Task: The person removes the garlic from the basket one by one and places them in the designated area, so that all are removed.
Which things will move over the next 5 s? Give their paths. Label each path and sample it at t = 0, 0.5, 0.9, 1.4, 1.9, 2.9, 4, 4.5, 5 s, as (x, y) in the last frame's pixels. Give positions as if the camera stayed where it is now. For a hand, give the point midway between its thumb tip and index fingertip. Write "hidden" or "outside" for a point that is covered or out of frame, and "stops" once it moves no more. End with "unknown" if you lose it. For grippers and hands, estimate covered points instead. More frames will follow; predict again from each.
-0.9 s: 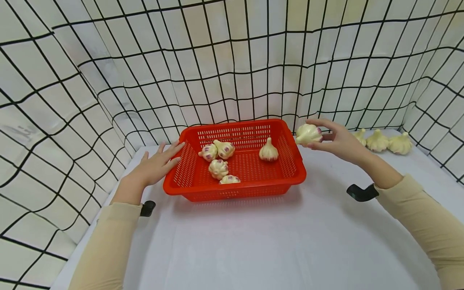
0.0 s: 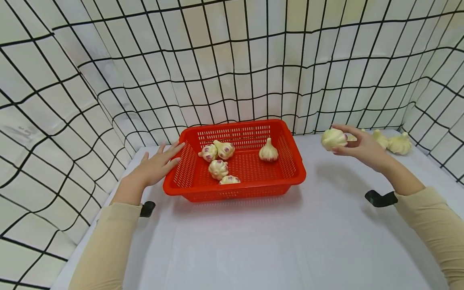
white garlic bulb: (334, 139) (346, 139) (356, 141) (362, 146) (365, 151) stops
right hand: (323, 138) (337, 138) (345, 140) (351, 145) (356, 149) (356, 150) (358, 152) (364, 151) (366, 140)

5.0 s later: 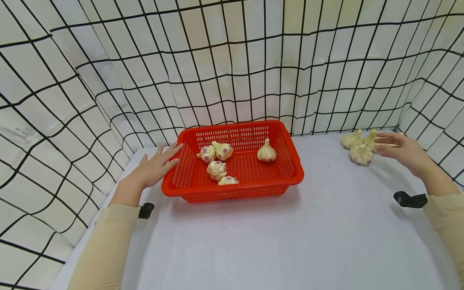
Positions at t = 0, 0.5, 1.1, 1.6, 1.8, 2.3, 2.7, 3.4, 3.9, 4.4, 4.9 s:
right hand: (363, 140) (349, 132) (323, 123) (293, 119) (283, 118) (266, 113) (252, 111) (232, 119) (222, 129) (215, 142) (211, 148)

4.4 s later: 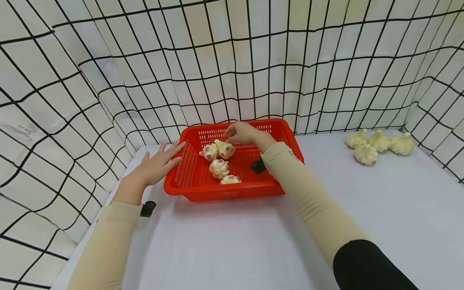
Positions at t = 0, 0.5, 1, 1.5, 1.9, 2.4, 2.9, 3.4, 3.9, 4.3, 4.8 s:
white garlic bulb: (226, 150) (226, 150) (228, 152) (230, 151) (231, 150) (236, 146) (234, 143) (241, 140) (249, 137) (258, 136) (273, 140)
right hand: (217, 140) (213, 147) (215, 151) (221, 151) (221, 150) (225, 145) (223, 143) (230, 140) (240, 136) (250, 137) (267, 140)

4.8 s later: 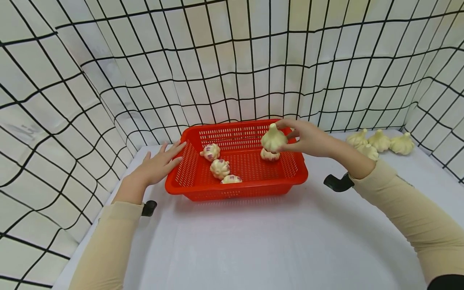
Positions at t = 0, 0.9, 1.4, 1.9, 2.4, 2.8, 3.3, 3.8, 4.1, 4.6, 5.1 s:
white garlic bulb: (273, 139) (310, 141) (332, 142) (352, 141) (376, 140) (386, 141) (399, 147) (397, 150) (395, 153) (391, 153) (390, 155)
right hand: (267, 139) (303, 142) (325, 142) (346, 141) (368, 140) (380, 140) (393, 145) (392, 150) (388, 151) (385, 150) (383, 152)

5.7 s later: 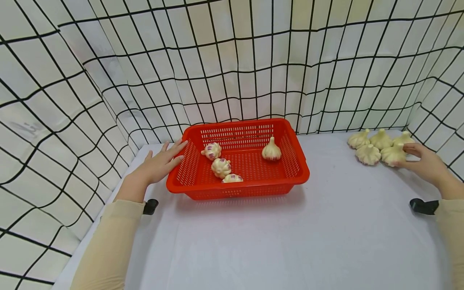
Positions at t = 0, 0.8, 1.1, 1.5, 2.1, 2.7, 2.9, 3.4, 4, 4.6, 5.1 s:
right hand: (388, 153) (395, 152) (397, 152) (401, 144) (389, 133) (369, 123) (361, 120) (335, 122) (309, 124) (287, 130) (274, 136)

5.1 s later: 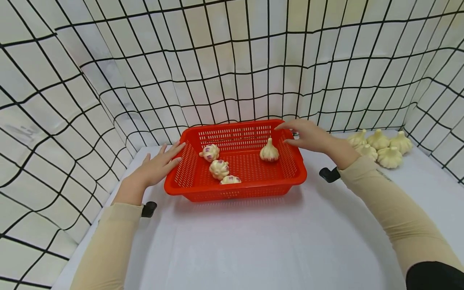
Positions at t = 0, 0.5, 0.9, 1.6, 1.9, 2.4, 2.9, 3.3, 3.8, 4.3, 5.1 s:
right hand: (272, 137) (261, 141) (257, 146) (257, 151) (257, 153) (258, 157) (258, 158) (255, 159) (255, 156) (259, 156) (266, 150)

